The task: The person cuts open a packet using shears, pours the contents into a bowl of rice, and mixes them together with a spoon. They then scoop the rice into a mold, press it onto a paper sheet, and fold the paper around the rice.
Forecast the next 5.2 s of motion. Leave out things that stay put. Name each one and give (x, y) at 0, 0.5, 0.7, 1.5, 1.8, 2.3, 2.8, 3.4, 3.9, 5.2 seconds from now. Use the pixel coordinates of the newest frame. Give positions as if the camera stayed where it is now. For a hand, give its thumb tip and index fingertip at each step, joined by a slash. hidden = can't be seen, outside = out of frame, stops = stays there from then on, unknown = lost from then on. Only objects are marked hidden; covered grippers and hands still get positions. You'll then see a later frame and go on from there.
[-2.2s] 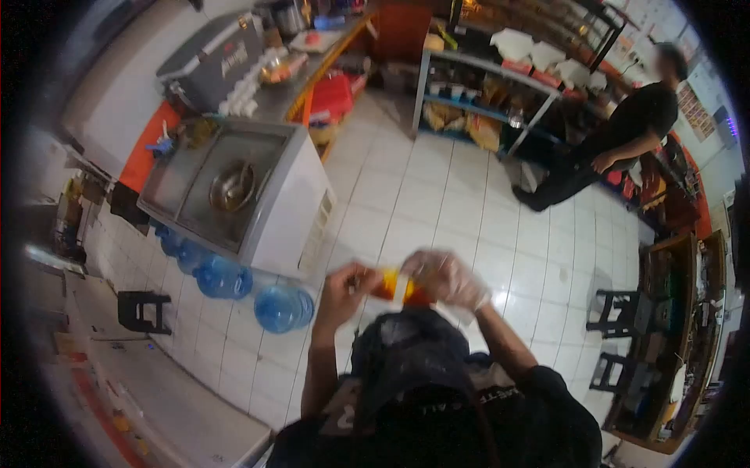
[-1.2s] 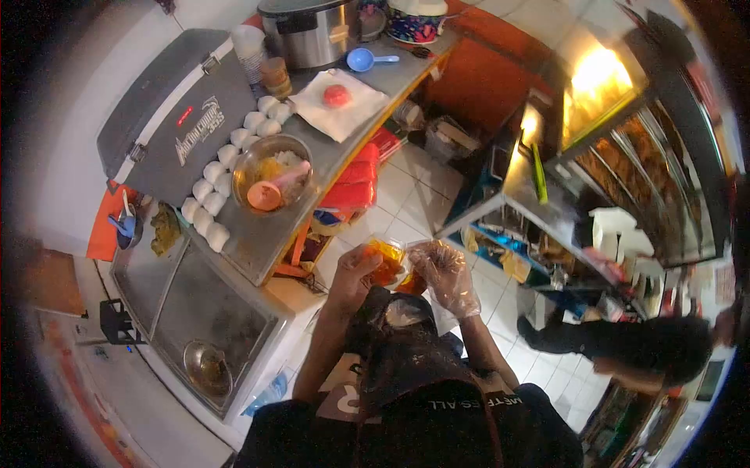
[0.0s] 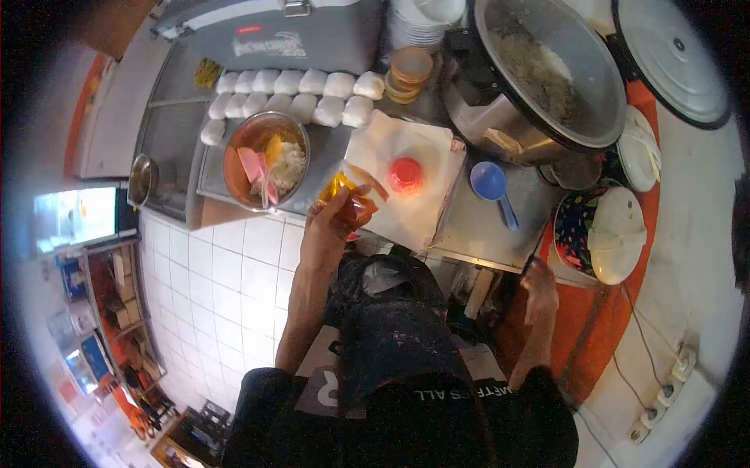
orange sauce packet: (349, 201) (394, 197) (447, 221) (484, 236) (477, 236) (468, 238) (467, 235) (471, 241) (422, 246) (191, 198)
black-handled shears: (533, 255) (448, 267) (472, 287) (490, 275) (487, 272) (483, 265) (481, 256) (494, 256) (493, 249) (203, 216)
left hand: (338, 187)/(351, 182) (408, 205)/(410, 188) (464, 230)/(465, 209) (494, 242)/(498, 234) (484, 240)/(486, 234) (477, 240)/(480, 238) (462, 244)/(465, 236) (468, 245)/(468, 238) (429, 250)/(431, 246) (191, 199)/(194, 189)
right hand: (530, 270)/(533, 257) (451, 297)/(449, 275) (473, 288)/(452, 286) (485, 280)/(478, 275) (491, 273)/(475, 275) (483, 265)/(473, 266) (485, 256)/(472, 258) (482, 259)/(489, 251) (470, 241)/(475, 237) (204, 216)/(214, 217)

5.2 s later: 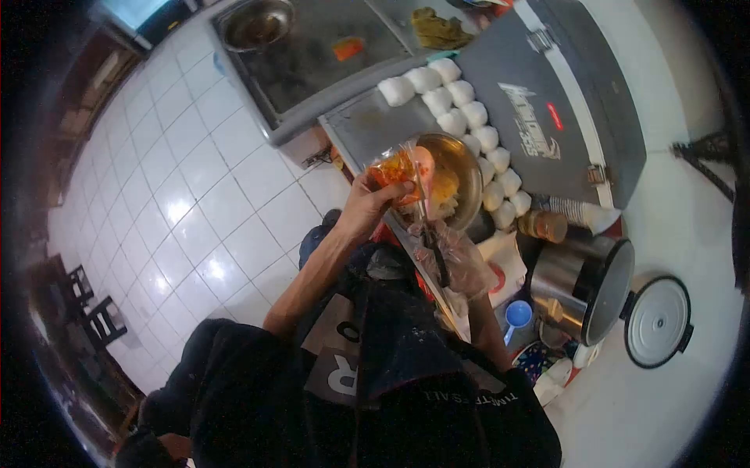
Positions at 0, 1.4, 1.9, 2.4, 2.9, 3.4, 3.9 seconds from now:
orange sauce packet: (395, 171) (422, 173) (370, 142) (350, 132) (322, 174) (388, 189) (398, 204)
black-handled shears: (428, 228) (446, 207) (402, 149) (381, 112) (332, 72) (327, 54) (327, 54)
left hand: (405, 179)/(404, 163) (431, 175)/(429, 171) (383, 139)/(381, 141) (361, 134)/(360, 132) (330, 170)/(332, 168) (377, 174)/(388, 180) (394, 188)/(400, 191)
right hand: (430, 230)/(420, 229) (455, 210)/(446, 199) (407, 145)/(401, 145) (387, 114)/(379, 118) (331, 77)/(346, 64) (419, 211)/(436, 190) (443, 200)/(452, 189)

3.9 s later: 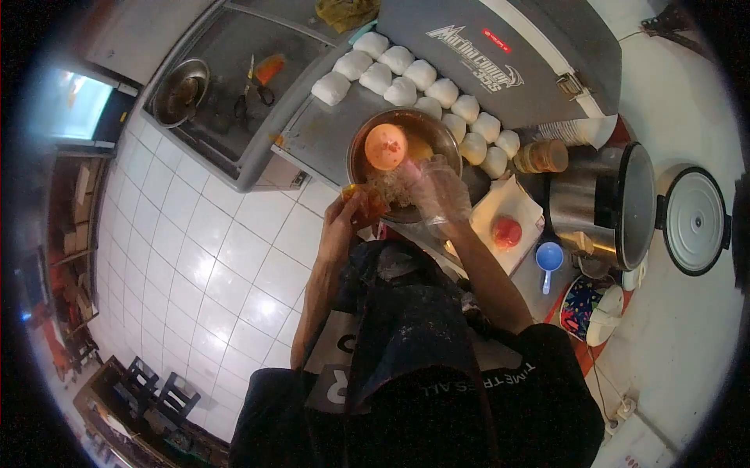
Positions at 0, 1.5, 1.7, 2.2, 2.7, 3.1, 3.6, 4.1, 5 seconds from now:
orange sauce packet: (367, 202) (363, 214) (362, 215) (357, 211) (313, 221) (332, 208) (424, 180) (422, 175) (425, 168)
pink rice mold scoop: (390, 151) (422, 150) (429, 151) (401, 160) (311, 125) stops
left hand: (355, 190)/(366, 187) (353, 203)/(362, 197) (352, 203)/(361, 197) (351, 200)/(359, 194) (305, 215)/(311, 202) (340, 219)/(330, 191) (436, 186)/(437, 172) (428, 171)/(436, 173) (435, 156)/(449, 159)
right hand: (416, 177)/(422, 162) (444, 161)/(437, 149) (453, 175)/(455, 151) (452, 181)/(436, 170) (323, 156)/(317, 144) (335, 153)/(334, 130) (439, 181)/(435, 187) (437, 182)/(438, 178) (445, 182)/(449, 177)

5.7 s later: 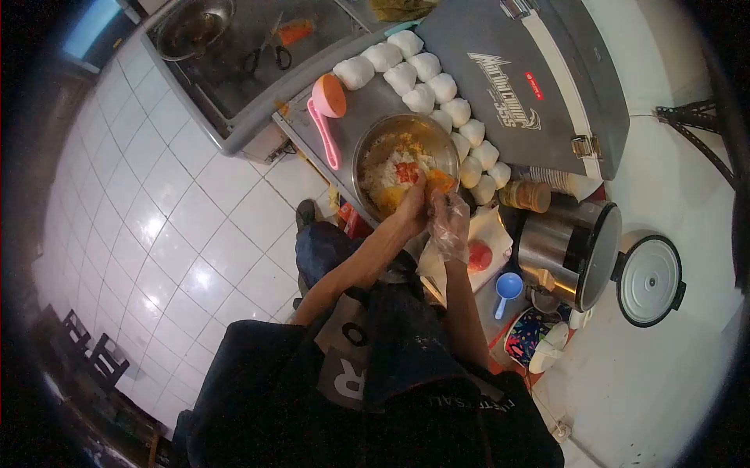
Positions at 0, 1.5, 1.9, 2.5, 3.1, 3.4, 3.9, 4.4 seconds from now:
orange sauce packet: (438, 183) (436, 188) (462, 217) (435, 360) hidden hidden hidden hidden
yellow-stained plastic rice spoon: (395, 197) (395, 197) (395, 197) (395, 197) (395, 197) (395, 197) (395, 197) (434, 176)
left hand: (420, 168)/(444, 177) (410, 189)/(424, 197) (359, 200)/(368, 192) (374, 211)/(378, 202) (364, 235)/(368, 226) (381, 221)/(382, 211) (410, 228)/(408, 216) (372, 210)/(361, 212)
right hand: (440, 190)/(435, 195) (434, 210)/(434, 209) (454, 238)/(447, 237) (434, 360)/(428, 358) (480, 378)/(474, 375) (505, 369)/(498, 360) (451, 230)/(459, 219) (448, 218)/(449, 197)

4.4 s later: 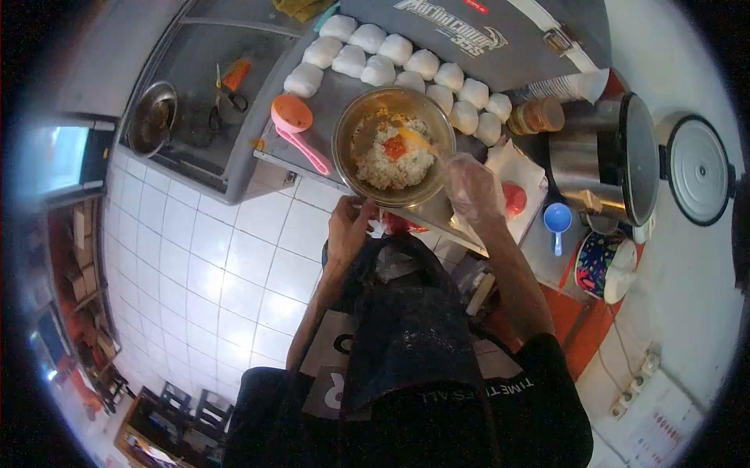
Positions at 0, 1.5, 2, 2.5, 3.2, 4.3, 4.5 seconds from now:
yellow-stained plastic rice spoon: (417, 140) (406, 150) (406, 161) (415, 135) (393, 170) (414, 142) (408, 149)
left hand: (370, 200)/(364, 204) (392, 206)/(392, 212) (393, 204)/(392, 209) (380, 198)/(379, 200) stops
right hand: (449, 177)/(440, 156) (430, 176)/(432, 175) (435, 192)/(432, 187) (440, 160)/(431, 142) (410, 177)/(402, 171) (433, 153)/(434, 151) (418, 165)/(421, 162)

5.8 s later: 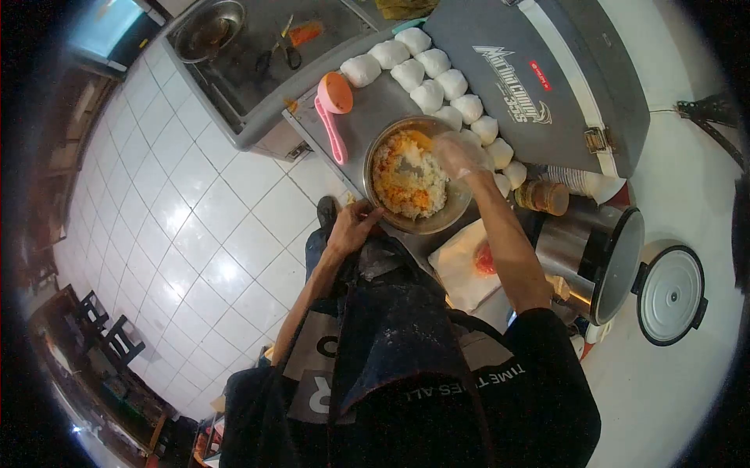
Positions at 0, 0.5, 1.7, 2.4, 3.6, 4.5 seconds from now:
yellow-stained plastic rice spoon: (420, 142) (444, 174) (407, 177) (408, 178) (434, 172) (429, 174)
right hand: (440, 149)/(443, 147) (477, 193)/(470, 182) (420, 198)/(421, 197) (420, 195)/(420, 200) (455, 190)/(450, 193) (435, 190)/(434, 186)

